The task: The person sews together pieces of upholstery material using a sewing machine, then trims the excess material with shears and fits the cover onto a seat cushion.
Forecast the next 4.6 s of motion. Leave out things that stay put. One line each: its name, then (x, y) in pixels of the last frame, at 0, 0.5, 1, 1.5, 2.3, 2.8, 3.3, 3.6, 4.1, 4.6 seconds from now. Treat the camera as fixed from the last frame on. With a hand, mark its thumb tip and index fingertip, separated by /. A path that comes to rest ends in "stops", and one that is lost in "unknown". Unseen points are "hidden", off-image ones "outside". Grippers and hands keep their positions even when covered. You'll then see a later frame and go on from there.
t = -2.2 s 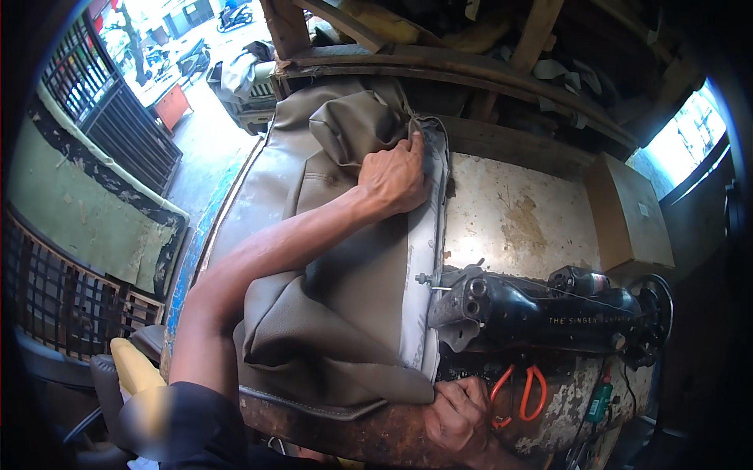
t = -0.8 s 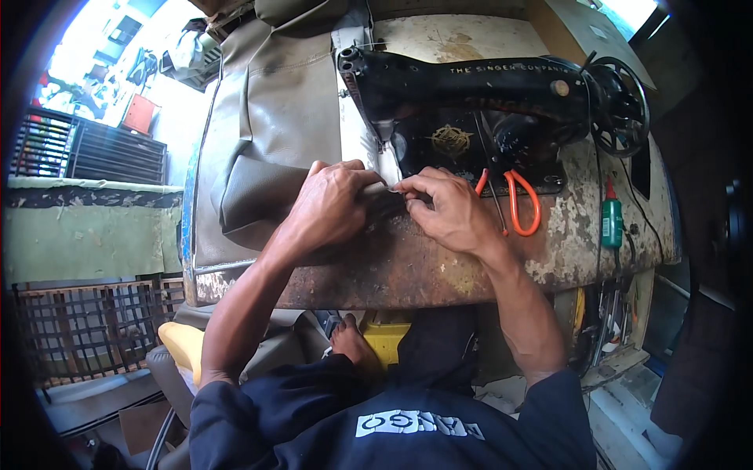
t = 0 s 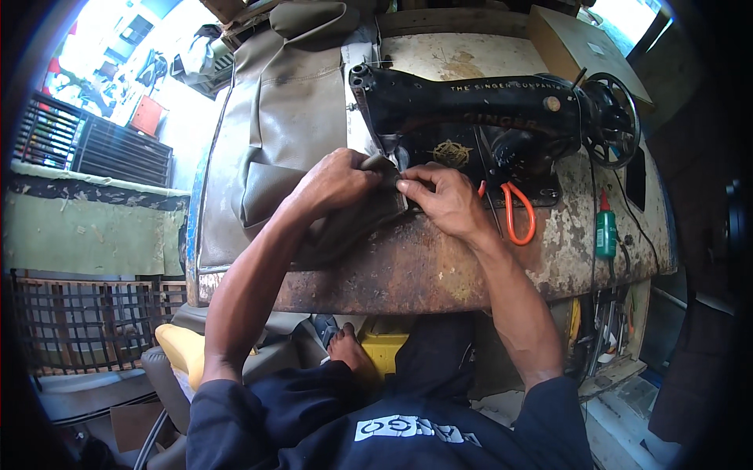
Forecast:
gray-brown vinyl seat cover: (300, 139) (302, 136) (302, 142) (297, 144) (297, 141) (300, 144) (298, 143) (286, 146) (288, 134) (288, 142)
left hand: (377, 177)/(367, 178) (381, 199)/(377, 191) (380, 227)/(388, 196) (368, 221)/(372, 202) (372, 232)/(380, 203) (363, 234)/(384, 207) (341, 232)/(372, 203) (270, 219)/(296, 202) (327, 257)/(325, 216) (384, 233)/(376, 193)
right hand: (400, 187)/(405, 177) (402, 201)/(404, 197) (410, 205)/(404, 199) (396, 190)/(397, 190) (394, 192)/(394, 195) (402, 202)/(404, 201) (401, 188)/(400, 188) (376, 185)/(380, 183) (376, 189)/(378, 187) (386, 163)/(388, 166)

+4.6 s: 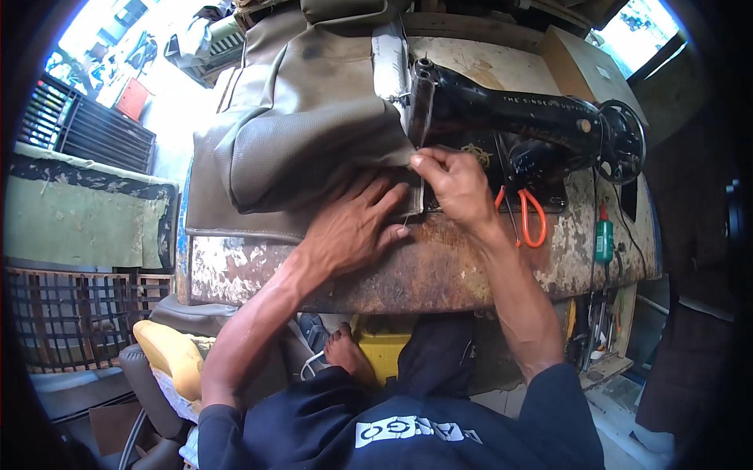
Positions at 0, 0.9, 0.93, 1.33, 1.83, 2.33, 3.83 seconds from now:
gray-brown vinyl seat cover: (312, 127) (320, 127) (324, 130) (318, 125) (315, 125) (318, 126) (327, 125)
left hand: (406, 231)/(398, 190) (403, 259)/(406, 226) (406, 267)/(416, 234) (400, 223)/(409, 189) (396, 222)/(407, 214) (396, 231)/(407, 219) (397, 227)/(409, 210)
right hand: (416, 160)/(413, 164) (425, 208)/(424, 209) (423, 208)/(422, 210) (422, 207)/(419, 204) (429, 222)/(425, 208) (434, 227)/(427, 216) (430, 99)/(430, 86)

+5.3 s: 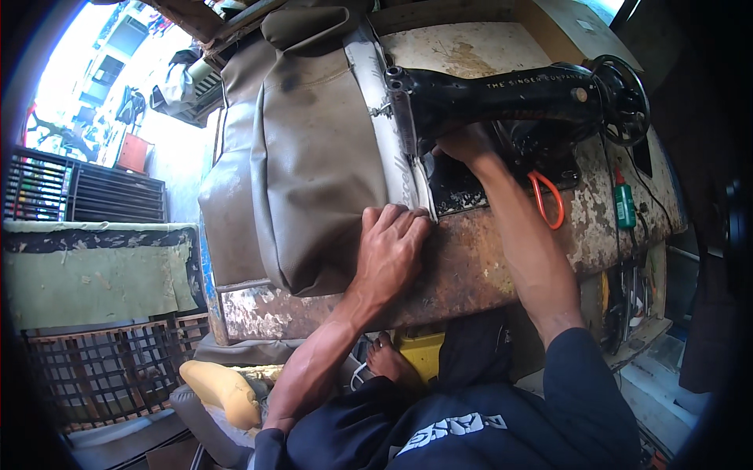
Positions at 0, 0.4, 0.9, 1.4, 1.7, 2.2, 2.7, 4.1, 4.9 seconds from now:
gray-brown vinyl seat cover: (308, 159) (318, 155) (323, 152) (321, 143) (320, 142) (315, 141) (314, 131) (315, 135) (308, 136)
left hand: (421, 234)/(430, 226) (430, 236)/(437, 225) (432, 230)/(441, 219) (429, 222)/(438, 211) (428, 224)/(439, 202) (424, 213)/(437, 194) (424, 206)/(434, 190) (415, 195)/(422, 175) (419, 190)/(425, 173)
right hand: (426, 119)/(423, 114) (422, 83)/(404, 82) (407, 94)/(398, 89) (405, 103)/(399, 93) (408, 111)/(404, 97) (401, 104)/(402, 89) (393, 74)/(401, 70) (393, 68)/(404, 67) (457, 129)/(446, 115)

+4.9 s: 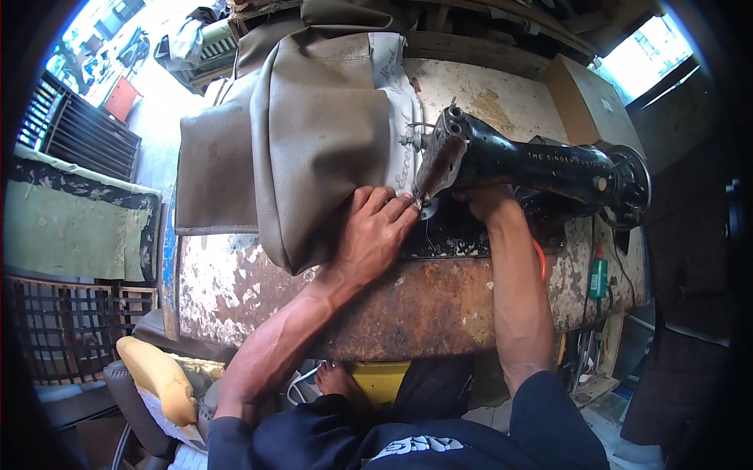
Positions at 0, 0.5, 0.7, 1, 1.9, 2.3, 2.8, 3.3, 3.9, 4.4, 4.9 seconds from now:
gray-brown vinyl seat cover: (304, 139) (307, 140) (304, 144) (306, 139) (307, 127) (294, 128) (285, 131) (282, 127) (251, 149) (248, 156) (243, 167)
orange-handled shears: (540, 256) (540, 256) (540, 256) (540, 256) (540, 256) (540, 256) (540, 256) (540, 256) (476, 265) (373, 297) (348, 305)
left hand: (404, 223)/(414, 207) (402, 231)/(415, 217) (402, 236)/(415, 221) (404, 220)/(415, 207) (403, 208)/(411, 197) (396, 212)/(405, 202) (403, 207)/(407, 202) (319, 222)/(324, 215) (310, 236)/(307, 226) (316, 247)/(313, 234) (302, 263)/(282, 235)
right hand: (451, 167)/(444, 151) (476, 138)/(447, 127) (474, 138)/(445, 128) (474, 139)/(449, 126) (452, 136)/(438, 121) (495, 187)/(490, 185) (649, 176)/(645, 181) (628, 69)/(624, 72) (481, 300)/(493, 253) (369, 297)/(359, 281) (334, 324)/(351, 299)

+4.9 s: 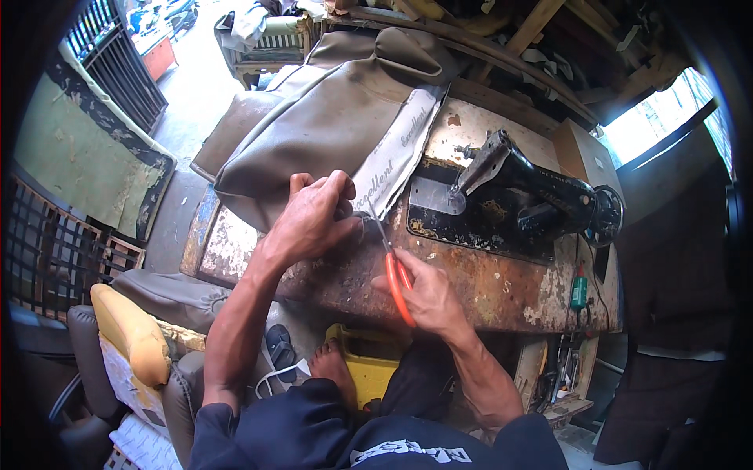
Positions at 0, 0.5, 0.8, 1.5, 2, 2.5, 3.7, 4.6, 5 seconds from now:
gray-brown vinyl seat cover: (329, 132) (314, 111) (198, 50) (315, 244) (327, 232) (327, 246) (244, 183) (269, 175) (279, 296)
orange-handled shears: (392, 261) (494, 263) (513, 271) stops
left hand: (351, 225)/(343, 196) (256, 76)/(256, 71) unknown
right hand: (376, 276)/(386, 265) (491, 278)/(509, 257) (365, 292)/(381, 239) (450, 155)/(444, 116) (462, 237)/(468, 194) (498, 176)/(487, 147) (470, 167)/outside (510, 168)/(511, 159) (467, 252)/(460, 255)

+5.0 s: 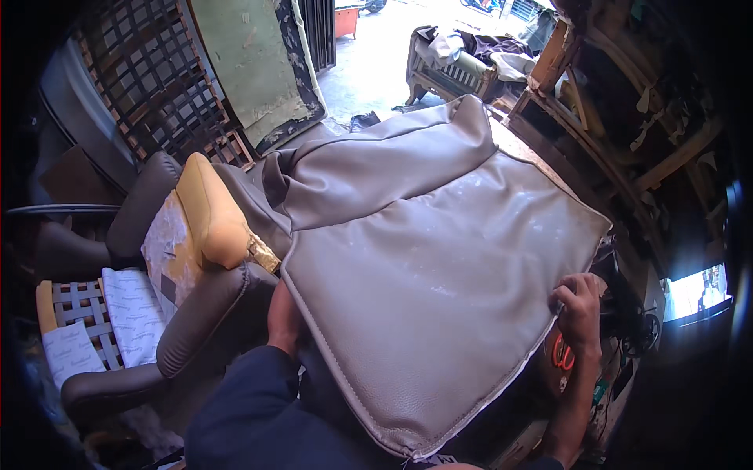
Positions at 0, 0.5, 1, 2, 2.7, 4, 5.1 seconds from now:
gray-brown vinyl seat cover: (435, 258) (420, 254) (463, 116) (438, 245) (448, 255) (448, 256) (439, 256)
orange-handled shears: (562, 352) (562, 352) (562, 352) (562, 352) (562, 352) (563, 340) (467, 398)
left hand: (314, 152)/(339, 135) (316, 153)/(344, 137) (308, 31)/(351, 7) (320, 179)/(326, 182) (333, 188)/(334, 189) (430, 364)/(433, 366) (412, 399)/(410, 405)
right hand: (559, 305)/(556, 303) (581, 252)/(576, 226) (607, 10)/(601, 26) (464, 367)/(478, 362) (458, 345)/(446, 347) (563, 346)/(577, 335) (461, 407)/(474, 386)

